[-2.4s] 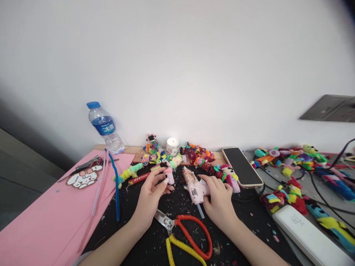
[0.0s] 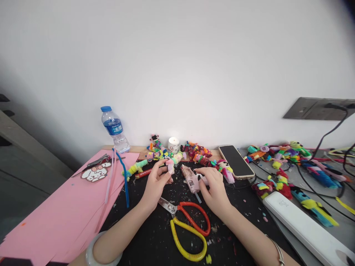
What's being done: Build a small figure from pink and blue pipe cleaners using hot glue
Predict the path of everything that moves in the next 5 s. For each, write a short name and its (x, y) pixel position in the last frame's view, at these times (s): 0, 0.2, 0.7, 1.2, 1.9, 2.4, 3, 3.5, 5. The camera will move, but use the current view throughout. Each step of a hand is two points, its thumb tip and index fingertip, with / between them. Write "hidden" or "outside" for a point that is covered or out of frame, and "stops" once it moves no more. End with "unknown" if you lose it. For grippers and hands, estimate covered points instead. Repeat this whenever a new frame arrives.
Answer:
small pink pipe cleaner figure: (170, 167) (166, 164) (150, 157) (175, 170) (138, 153) (137, 156) (172, 170) (196, 207) (176, 174)
long blue pipe cleaner: (125, 177) (125, 177) (125, 177) (125, 177) (125, 177) (127, 201) (169, 212) (192, 228) (219, 214)
left hand: (172, 170)/(168, 160) (168, 167)/(163, 157) (154, 159)/(147, 153) (175, 176)/(176, 165) (140, 157)/(139, 150) (141, 158)/(138, 152) (171, 174)/(171, 161) (192, 213)/(198, 198) (174, 177)/(175, 165)
right hand: (203, 180)/(195, 173) (204, 179)/(197, 173) (206, 179)/(199, 172) (205, 179)/(199, 172) (205, 179)/(199, 172) (205, 179)/(199, 172) (201, 186)/(194, 172) (190, 201)/(192, 206) (195, 196)/(191, 193)

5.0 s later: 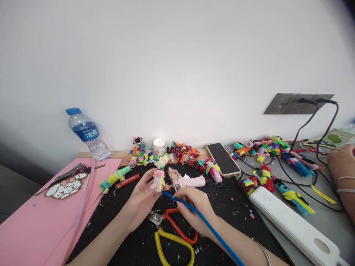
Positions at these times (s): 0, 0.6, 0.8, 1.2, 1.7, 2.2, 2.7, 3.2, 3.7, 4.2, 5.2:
small pink pipe cleaner figure: (159, 180) (162, 182) (163, 185) (159, 178) (162, 180) (166, 184) (169, 186) (169, 187) (172, 192) stops
long blue pipe cleaner: (205, 220) (214, 221) (211, 225) (204, 219) (207, 219) (211, 218) (208, 220) (209, 220) (208, 219) (210, 220) (206, 221)
left hand: (155, 184)/(157, 170) (159, 187)/(160, 172) (161, 188)/(162, 174) (159, 182)/(157, 170) (163, 183)/(160, 172) (167, 188)/(166, 177) (164, 183)/(169, 178) (165, 185)/(169, 181) (168, 188)/(172, 185) stops
right hand: (180, 203)/(176, 200) (183, 203)/(183, 202) (181, 202)/(176, 198) (186, 191)/(176, 185) (186, 190)/(181, 189) (184, 190)/(178, 187) (185, 193)/(176, 190) (184, 193)/(178, 190) (181, 195)/(177, 196) (182, 192)/(180, 194) (181, 193)/(179, 197)

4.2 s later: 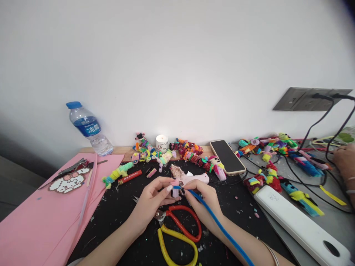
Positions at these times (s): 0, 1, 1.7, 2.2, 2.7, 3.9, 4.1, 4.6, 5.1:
long blue pipe cleaner: (215, 219) (212, 220) (213, 222) (213, 220) (212, 218) stops
right hand: (186, 190)/(183, 191) (185, 191)/(183, 195) (185, 194)/(183, 195) (188, 194)/(187, 199) (188, 192)/(188, 198) stops

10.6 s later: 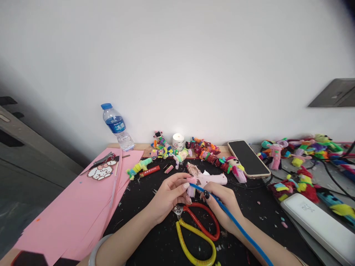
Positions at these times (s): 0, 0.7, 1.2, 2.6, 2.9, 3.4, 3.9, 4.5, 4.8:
small pink pipe cleaner figure: (191, 187) (191, 185) (191, 185) (187, 179) (187, 179) (190, 183) (189, 183) (190, 185) (190, 186)
left hand: (189, 185)/(191, 178) (189, 185)/(191, 176) (189, 186)/(190, 175) (182, 175)/(186, 170) (182, 175)/(185, 170) (188, 181)/(190, 175) (188, 180)/(189, 173) (187, 181)/(191, 176) (187, 181)/(192, 177)

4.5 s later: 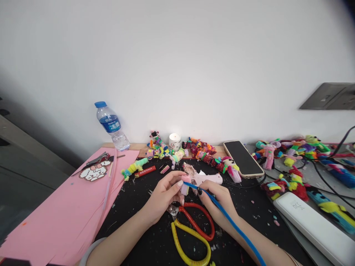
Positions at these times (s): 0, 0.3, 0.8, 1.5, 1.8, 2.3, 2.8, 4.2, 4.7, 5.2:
small pink pipe cleaner figure: (185, 185) (186, 186) (187, 189) (186, 187) (188, 188) (189, 186) (187, 187) (177, 176) (173, 171) (173, 170)
long blue pipe cleaner: (229, 218) (229, 219) (228, 219) (229, 219) (229, 220) (227, 220) (223, 219) (213, 221) (238, 194) (117, 190)
left hand: (183, 181)/(187, 176) (183, 181)/(188, 177) (184, 185)/(189, 180) (183, 184)/(187, 177) (185, 185)/(190, 180) (186, 185)/(189, 179) (187, 186)/(188, 181) (178, 176)/(177, 170) (172, 171)/(171, 163) (172, 171)/(170, 163)
right hand: (201, 192)/(198, 197) (201, 191)/(198, 198) (199, 189)/(196, 198) (198, 189)/(196, 197) (197, 191)/(196, 197) (199, 188)/(196, 195) (198, 192)/(193, 194) (207, 186)/(198, 180) (206, 184)/(200, 172) (202, 180)/(200, 170)

